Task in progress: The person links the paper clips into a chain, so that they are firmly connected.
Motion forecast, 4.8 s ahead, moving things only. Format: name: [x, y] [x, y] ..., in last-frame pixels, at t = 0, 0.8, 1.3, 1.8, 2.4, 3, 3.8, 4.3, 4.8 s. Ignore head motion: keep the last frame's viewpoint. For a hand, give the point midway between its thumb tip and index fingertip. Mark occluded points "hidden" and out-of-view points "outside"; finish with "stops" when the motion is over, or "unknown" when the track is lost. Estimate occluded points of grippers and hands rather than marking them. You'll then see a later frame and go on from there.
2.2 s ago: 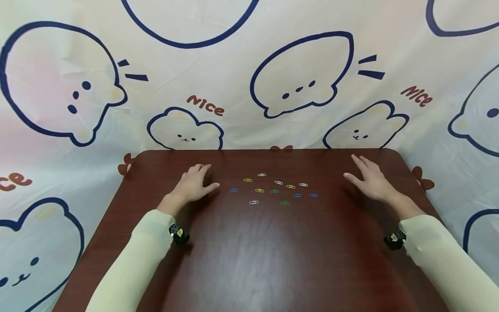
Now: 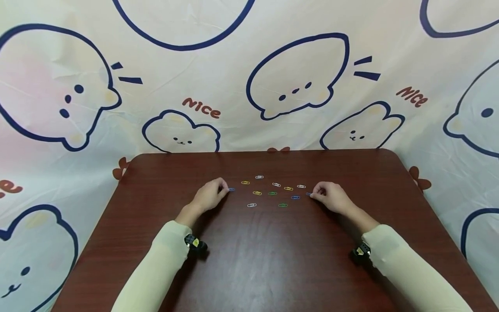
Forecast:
blue paper clip: [232, 189] [235, 183] [247, 176] [257, 173] [267, 169] [269, 169] [267, 168] [268, 167] [273, 171]
blue paper clip: [310, 195] [310, 186] [302, 178] [287, 171] [275, 166] stops
left hand: [223, 191] [228, 183] [239, 176] [248, 173] [258, 168] [261, 169] [258, 167] [259, 168] [261, 173]
right hand: [308, 196] [308, 185] [301, 178] [285, 170] [273, 165] stops

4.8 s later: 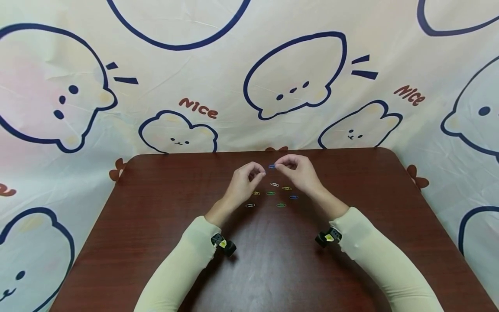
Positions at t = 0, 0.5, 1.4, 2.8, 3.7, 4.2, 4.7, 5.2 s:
blue paper clip: [271, 172] [270, 172] [263, 169] [263, 170] [262, 170] [261, 169] [262, 169] [265, 170]
white paper clip: [299, 185] [299, 185] [299, 185] [299, 185] [298, 185] [300, 180] [295, 172] [285, 168]
right hand: [270, 165] [269, 166] [277, 166] [297, 184] [295, 185] [297, 180] [292, 173] [282, 168]

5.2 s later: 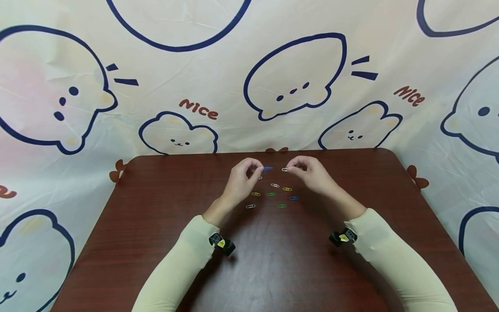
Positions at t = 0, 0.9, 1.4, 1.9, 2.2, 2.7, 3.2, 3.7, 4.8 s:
blue paper clip: [266, 171] hidden hidden hidden [273, 177] [275, 179] [273, 180] [267, 180] [263, 178]
white paper clip: [285, 169] [270, 168] [275, 168] [276, 166] [277, 166] [277, 168] [272, 170] [271, 170] [268, 169]
right hand: [282, 169] [269, 167] [273, 167] [274, 165] [274, 165] [274, 167] [269, 169] [277, 168] [297, 195]

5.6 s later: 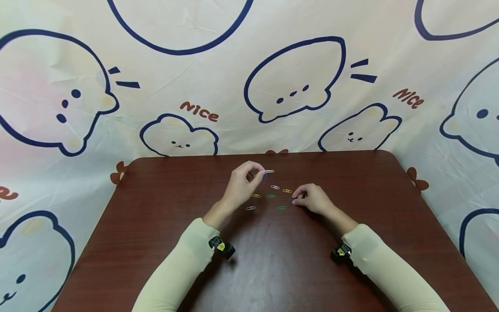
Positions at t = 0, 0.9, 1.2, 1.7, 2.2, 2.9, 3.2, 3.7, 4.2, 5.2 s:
blue paper clip: [293, 199] [295, 199] [295, 192] [291, 180] [281, 171] [272, 170] stops
right hand: [288, 201] [289, 198] [291, 192] [289, 180] [279, 172] [270, 170] [271, 170] stops

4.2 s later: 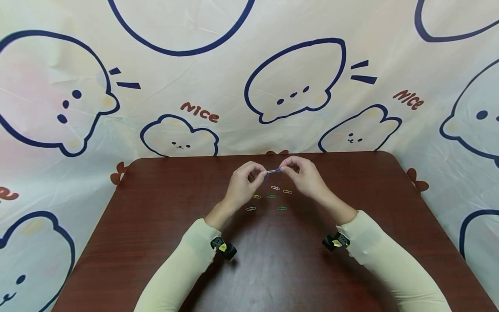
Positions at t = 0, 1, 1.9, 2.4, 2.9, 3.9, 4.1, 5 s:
right hand: [276, 168] [274, 168] [274, 171] [285, 179] [291, 186] [283, 192] [284, 193] [288, 190]

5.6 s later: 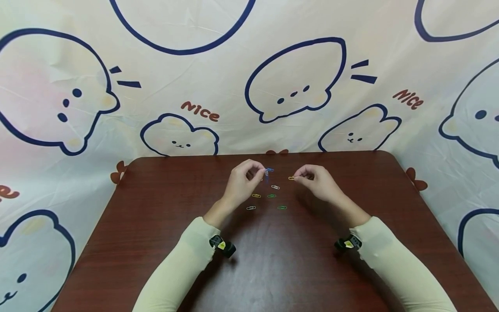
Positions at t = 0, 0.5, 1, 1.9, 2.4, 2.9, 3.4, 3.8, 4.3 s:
blue paper clip: [268, 184] [269, 184] [270, 184] hidden hidden [277, 189] [273, 189] stops
blue paper clip: [267, 179] [268, 180] [269, 178] [268, 178] [272, 181] [277, 183] [272, 182] [271, 183] [268, 184]
yellow paper clip: [292, 178] [285, 173] [273, 168] [275, 169] [276, 166] [277, 167] [273, 166] [271, 167] [268, 168]
right hand: [290, 179] [283, 172] [271, 168] [274, 168] [275, 165] [276, 165] [270, 166] [269, 167] [284, 178]

